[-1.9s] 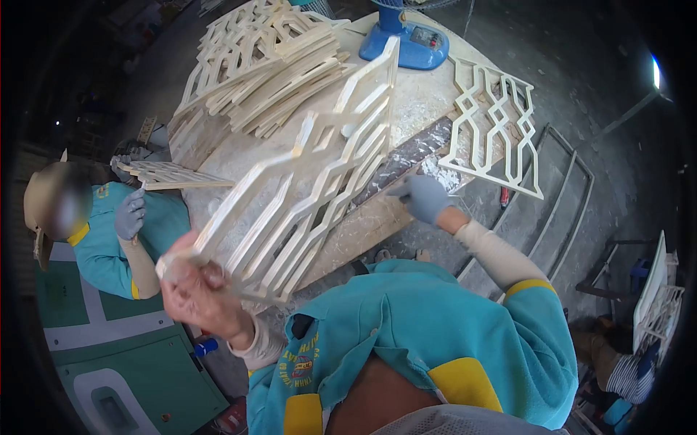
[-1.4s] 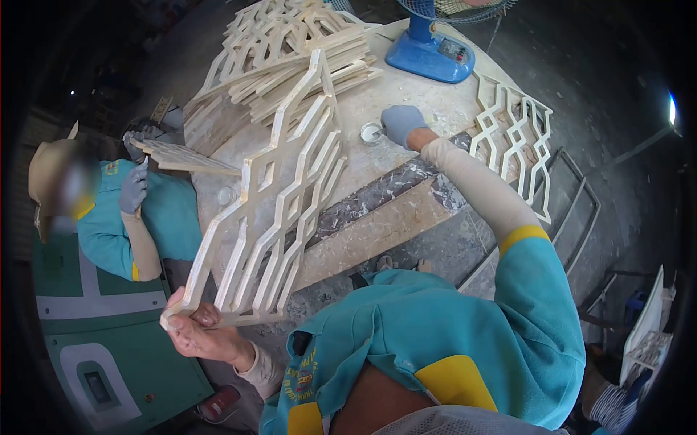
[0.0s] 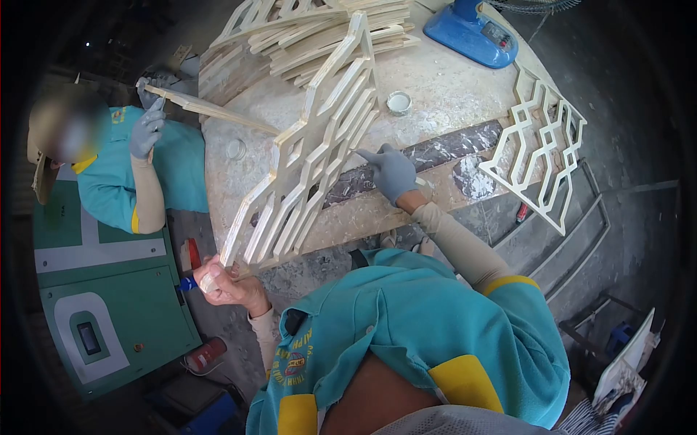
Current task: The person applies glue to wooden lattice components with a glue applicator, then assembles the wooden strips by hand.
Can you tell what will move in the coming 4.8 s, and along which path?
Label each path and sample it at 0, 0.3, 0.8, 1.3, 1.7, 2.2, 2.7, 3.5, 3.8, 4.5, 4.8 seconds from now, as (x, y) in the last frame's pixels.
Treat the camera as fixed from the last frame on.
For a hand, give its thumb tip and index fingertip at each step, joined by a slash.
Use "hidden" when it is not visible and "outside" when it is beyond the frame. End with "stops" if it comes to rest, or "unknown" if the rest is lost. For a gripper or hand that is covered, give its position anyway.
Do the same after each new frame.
knife-like glue applicator: (365, 156) (367, 151) (362, 150) (356, 155) (368, 154) (360, 151) (360, 156) (363, 140) (375, 118) (382, 114) (379, 115)
right hand: (374, 164)/(361, 152) (379, 160)/(365, 149) (375, 158)/(359, 148) (372, 157)/(361, 150) (381, 164)/(368, 156) (373, 164)/(360, 149) (371, 164)/(359, 157) (380, 149)/(363, 140) (389, 133)/(374, 117) (391, 120)/(382, 114) (393, 121)/(384, 117)

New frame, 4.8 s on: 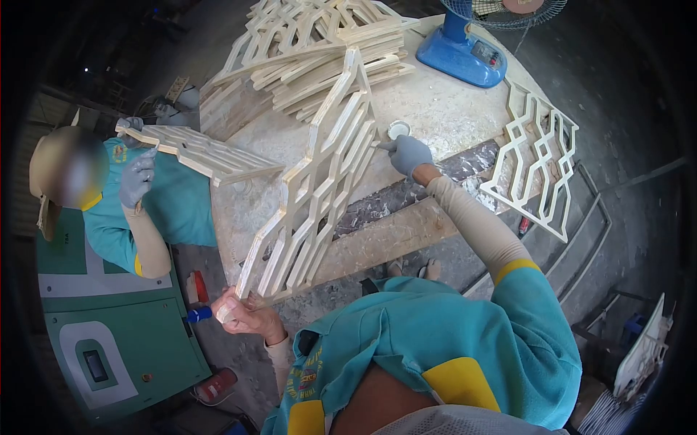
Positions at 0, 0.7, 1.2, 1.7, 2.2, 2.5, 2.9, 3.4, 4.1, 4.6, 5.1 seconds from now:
curved wooden lattice panel: (318, 190) (316, 188) (316, 190) (318, 189) (318, 192) (315, 193) (326, 190) (334, 184) (330, 212) (329, 231) (371, 189)
knife-like glue applicator: (381, 146) (377, 138) (365, 169) (365, 165) (366, 176) (413, 178) (481, 206) (491, 243) (437, 160) (396, 131) (473, 180)
left hand: (228, 300)/(230, 293) (224, 299)/(231, 291) (226, 299)/(230, 292) (231, 301)/(234, 290) (229, 301)/(230, 290) (230, 301)/(233, 291) (237, 309)/(242, 298) (244, 307)/(241, 294) (254, 335)/(251, 319) (237, 357)/(240, 349) (233, 291)/(245, 281)
right hand: (395, 151)/(386, 148) (394, 148)/(373, 136) (385, 180)/(362, 166) (385, 179)/(366, 163) (385, 186)/(369, 177) (423, 191)/(413, 180) (484, 229)/(478, 208) (495, 254)/(492, 243) (427, 177)/(431, 176) (398, 132)/(399, 134) (473, 177)/(471, 183)

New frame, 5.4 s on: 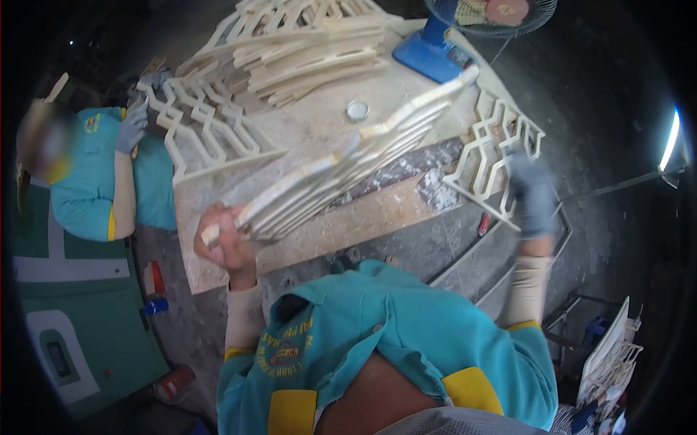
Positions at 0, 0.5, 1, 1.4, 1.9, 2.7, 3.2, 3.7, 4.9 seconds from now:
curved wooden lattice panel: (354, 163) (332, 170) (334, 167) (333, 169) (341, 175) (381, 141) (330, 170) (357, 161) (351, 186)
knife-like glue applicator: hidden hidden hidden hidden hidden (515, 106) (349, 147) (437, 163) (436, 206)
left hand: (227, 223)/(238, 215) (215, 206)/(228, 203) (223, 210)/(233, 206) (227, 216)/(235, 209) (229, 228)/(235, 220) (239, 243)/(245, 233) (217, 265)/(151, 219) (274, 186)/(280, 178) (542, 90)/(523, 71)

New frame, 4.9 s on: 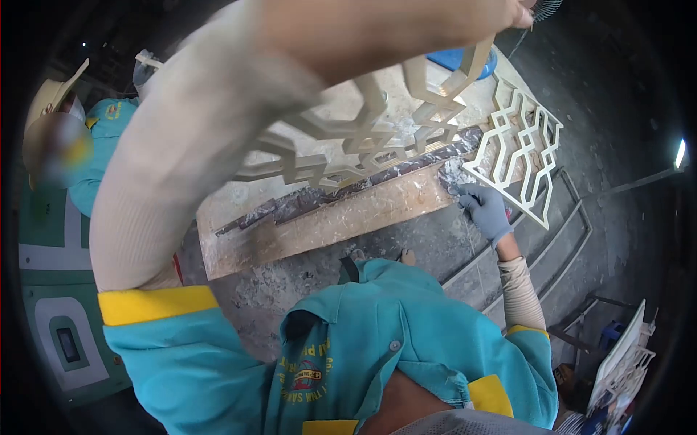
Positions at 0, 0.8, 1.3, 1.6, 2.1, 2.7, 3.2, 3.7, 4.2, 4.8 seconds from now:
curved wooden lattice panel: (365, 125) (378, 106) (316, 107) (304, 110) (298, 116) (278, 124) (280, 136) stops
knife-like glue applicator: (455, 189) (464, 191) (444, 139) (382, 93) (381, 94) (404, 128) (382, 165) (376, 175) (383, 161) (380, 168)
left hand: (534, 18)/(518, 15) (345, 77)/(355, 28) (242, 111)/(236, 86) (170, 177)/(167, 166) (160, 205)/(164, 178) (155, 195)/(171, 157) (161, 211)/(179, 168) (166, 215)/(180, 172) stops
right hand: (464, 198)/(459, 190) (475, 217)/(466, 193) (454, 143)/(446, 137) (391, 90)/(392, 91) (388, 92)/(390, 92) (413, 138)/(408, 134) (400, 182)/(385, 164) (389, 194)/(379, 174) (392, 183)/(384, 164) (386, 186)/(378, 164)

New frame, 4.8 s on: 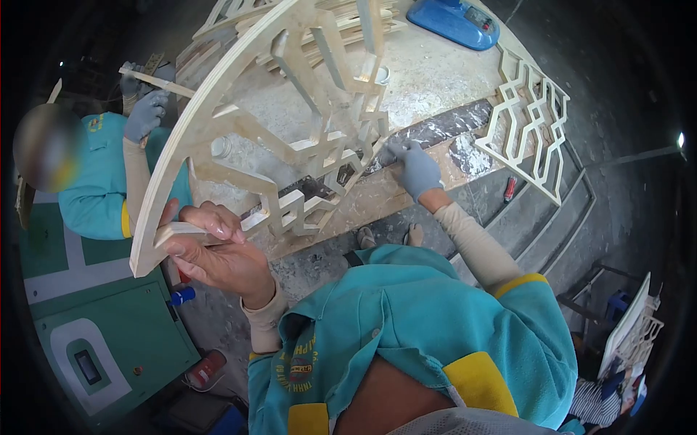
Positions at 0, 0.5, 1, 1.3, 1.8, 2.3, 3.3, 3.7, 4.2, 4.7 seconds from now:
curved wooden lattice panel: (285, 136) (294, 116) (297, 113) (296, 114) (297, 109) (297, 112) (288, 124) (292, 122) (299, 110) (288, 111)
knife-like glue applicator: (390, 149) (386, 161) (392, 145) (385, 160) (394, 144) (385, 159) (382, 163) (381, 160) (387, 157) (411, 145)
left hand: (165, 251)/(168, 194) (153, 227)/(160, 180) (150, 213)/(158, 175) (152, 215)/(159, 176) (147, 178)/(153, 153) (149, 193)/(158, 163) (160, 228)/(165, 182) (157, 226)/(163, 183) (151, 199)/(159, 167) (147, 213)/(154, 178)
right hand: (397, 168)/(387, 145) (397, 174)/(386, 155) (399, 164)/(387, 148) (400, 174)/(384, 162) (406, 165)/(390, 147) (396, 171)/(384, 161) (396, 177)/(382, 158) (394, 175)/(380, 161) (399, 169)/(383, 152) (414, 153)/(403, 147)

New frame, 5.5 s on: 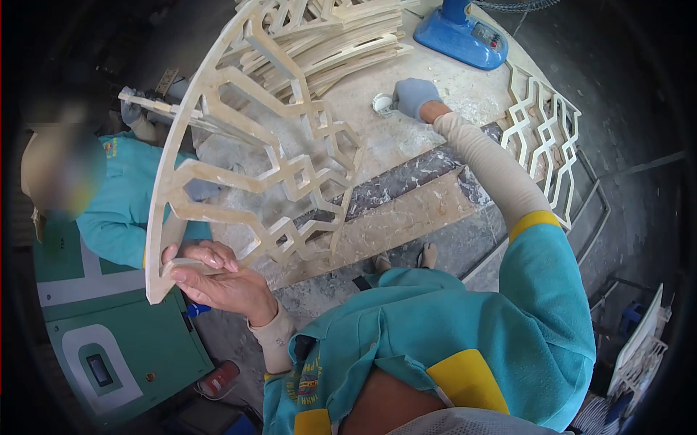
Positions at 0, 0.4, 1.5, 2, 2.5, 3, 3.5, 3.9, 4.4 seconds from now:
curved wooden lattice panel: (261, 163) (269, 171) (265, 188) (263, 191) (271, 210) (277, 210) (287, 200) (298, 190) (294, 179)
knife-like glue applicator: (390, 104) (393, 172) (364, 196) (362, 206) (371, 210) (380, 198) (378, 206) (380, 207) (386, 216)
left hand: (171, 276)/(172, 242) (159, 272)/(164, 231) (162, 229)/(177, 193) (163, 222)/(179, 189) (189, 262)/(199, 217) (190, 261)/(200, 217) (191, 261)/(201, 218) (190, 255)/(198, 216) (176, 230)/(189, 197)
right hand: (401, 97)/(402, 98) (409, 174)/(401, 171) (390, 197)/(369, 195) (388, 204)/(369, 202) (388, 226)/(373, 211) (395, 219)/(379, 200) (391, 226)/(378, 204) (394, 224)/(381, 206) (397, 229)/(386, 216)

